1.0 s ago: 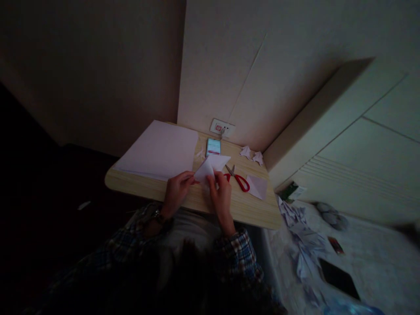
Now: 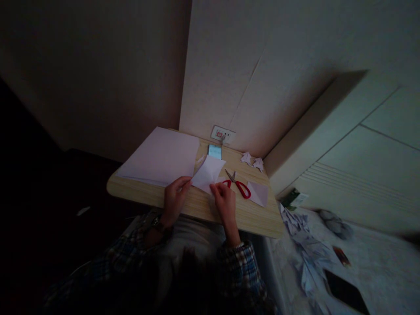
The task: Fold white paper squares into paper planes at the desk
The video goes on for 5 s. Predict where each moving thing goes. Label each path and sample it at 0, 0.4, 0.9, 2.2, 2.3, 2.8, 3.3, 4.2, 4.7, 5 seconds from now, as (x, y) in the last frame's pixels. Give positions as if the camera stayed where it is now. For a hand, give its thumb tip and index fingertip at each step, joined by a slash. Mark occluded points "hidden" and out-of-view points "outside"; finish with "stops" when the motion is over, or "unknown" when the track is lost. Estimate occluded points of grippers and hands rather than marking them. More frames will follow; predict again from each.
creased white paper square: (208, 173) (205, 169) (212, 178) (211, 186) (211, 186) (208, 184) (209, 189) (211, 177) (210, 182) (201, 188)
left hand: (192, 181)/(194, 181) (190, 180)/(192, 180) (194, 186)/(197, 186) (195, 188)/(200, 187) (195, 188)/(201, 187) (191, 175)/(194, 171) (201, 184)/(200, 184) (193, 183)/(196, 192) (200, 188)/(199, 190) (200, 186)/(203, 184)
right hand: (211, 183)/(212, 195) (214, 184)/(213, 194) (212, 181)/(212, 184) (219, 165)/(216, 171) (220, 165)/(217, 171) (216, 174)/(221, 179) (225, 182)/(226, 185) (226, 188)/(220, 194) (219, 190)/(222, 177) (216, 199)/(203, 185)

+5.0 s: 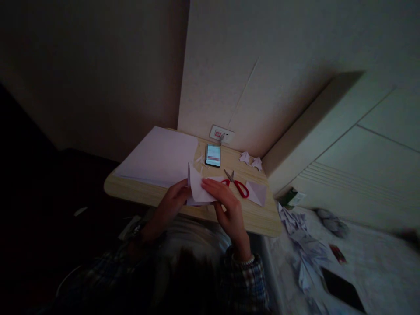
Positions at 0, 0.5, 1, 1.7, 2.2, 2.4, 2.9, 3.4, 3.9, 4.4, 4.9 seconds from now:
creased white paper square: (199, 188) (199, 187) (203, 188) (201, 187) (204, 184) (207, 181) (203, 183) (201, 182) (204, 179) stops
left hand: (198, 186)/(201, 184) (203, 193)/(205, 186) (202, 195)/(198, 198) (199, 187)/(204, 184) (199, 183)/(200, 187) (204, 180)/(205, 183) (189, 175)/(191, 178) (185, 171)/(185, 175) (197, 177)/(199, 174) (201, 178)/(199, 182) (200, 179)/(199, 177)
right hand: (214, 199)/(201, 185) (207, 198)/(203, 183) (216, 189)/(216, 199) (212, 190)/(205, 188) (211, 187)/(207, 184) (212, 183)/(208, 182) (221, 185)/(213, 184) (218, 186)/(210, 184) (220, 184)/(213, 182) (219, 182)/(223, 177) (218, 185)/(216, 180)

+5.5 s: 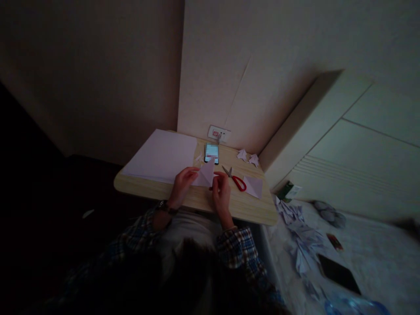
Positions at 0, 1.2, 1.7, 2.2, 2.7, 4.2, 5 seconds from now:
creased white paper square: (205, 175) (207, 172) (206, 172) (212, 173) (209, 172) (205, 147) (207, 147)
left hand: (199, 174)/(199, 170) (205, 179)/(203, 170) (200, 173)/(202, 174) (203, 175)/(203, 175) (200, 177)/(196, 165) (199, 139)/(198, 137) (201, 145)/(198, 144)
right hand: (215, 179)/(214, 175) (215, 178)/(210, 179) (214, 179)/(213, 177) (218, 179)/(217, 179) (212, 180)/(212, 177) (215, 155)/(210, 144) (216, 148)/(212, 147)

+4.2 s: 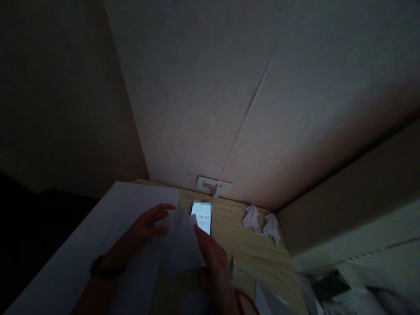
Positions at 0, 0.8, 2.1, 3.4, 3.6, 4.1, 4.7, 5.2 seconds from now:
creased white paper square: (182, 242) (186, 239) (190, 235) (180, 249) (178, 253) (182, 241) (184, 235) (184, 236)
left hand: (171, 226)/(174, 209) (175, 233)/(172, 225) (181, 232)/(181, 210) (177, 236)/(172, 234) (178, 235)/(176, 231) (182, 226)/(177, 226) (183, 228)/(179, 223) (183, 226)/(183, 223)
right hand: (200, 255)/(190, 235) (200, 252)/(195, 238) (204, 240)/(202, 239) (192, 245)/(190, 239) (191, 245)/(186, 248) (195, 243)/(194, 240) (195, 238)/(194, 239) (204, 234)/(208, 221)

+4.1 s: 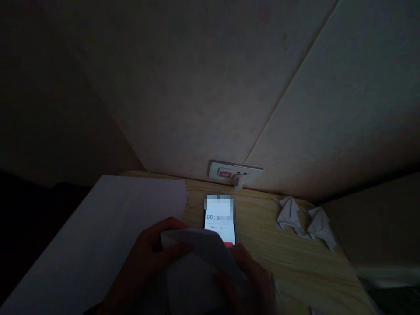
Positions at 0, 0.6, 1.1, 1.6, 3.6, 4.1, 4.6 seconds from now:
creased white paper square: (197, 267) (199, 255) (199, 261) (199, 261) (192, 279) (193, 259) (187, 256)
left hand: (195, 241)/(186, 238) (196, 251)/(189, 236) (196, 252)/(195, 236) (194, 250)/(195, 231) (177, 256)/(182, 248) (182, 241)/(183, 237) (171, 236)/(175, 239)
right hand: (219, 272)/(214, 260) (217, 259)/(214, 255) (232, 259)/(235, 232) (230, 261)/(226, 248) unknown

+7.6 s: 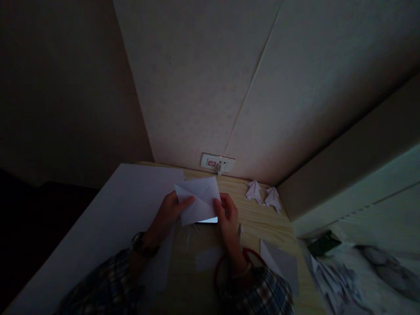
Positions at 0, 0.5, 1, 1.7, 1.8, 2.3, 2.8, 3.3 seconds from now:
left hand: (196, 197)/(194, 194) (195, 195)/(192, 196) (197, 199)/(193, 201) (199, 203)/(199, 197) (198, 201)/(196, 199) (192, 197)/(189, 193) (192, 193)/(192, 187) (199, 202)/(192, 183)
right hand: (215, 199)/(212, 204) (213, 200)/(213, 197) (217, 202)/(219, 188) (220, 200)/(228, 190) (218, 200)/(224, 190) (213, 202)/(216, 194) (210, 203)/(210, 198) (214, 201)/(210, 194)

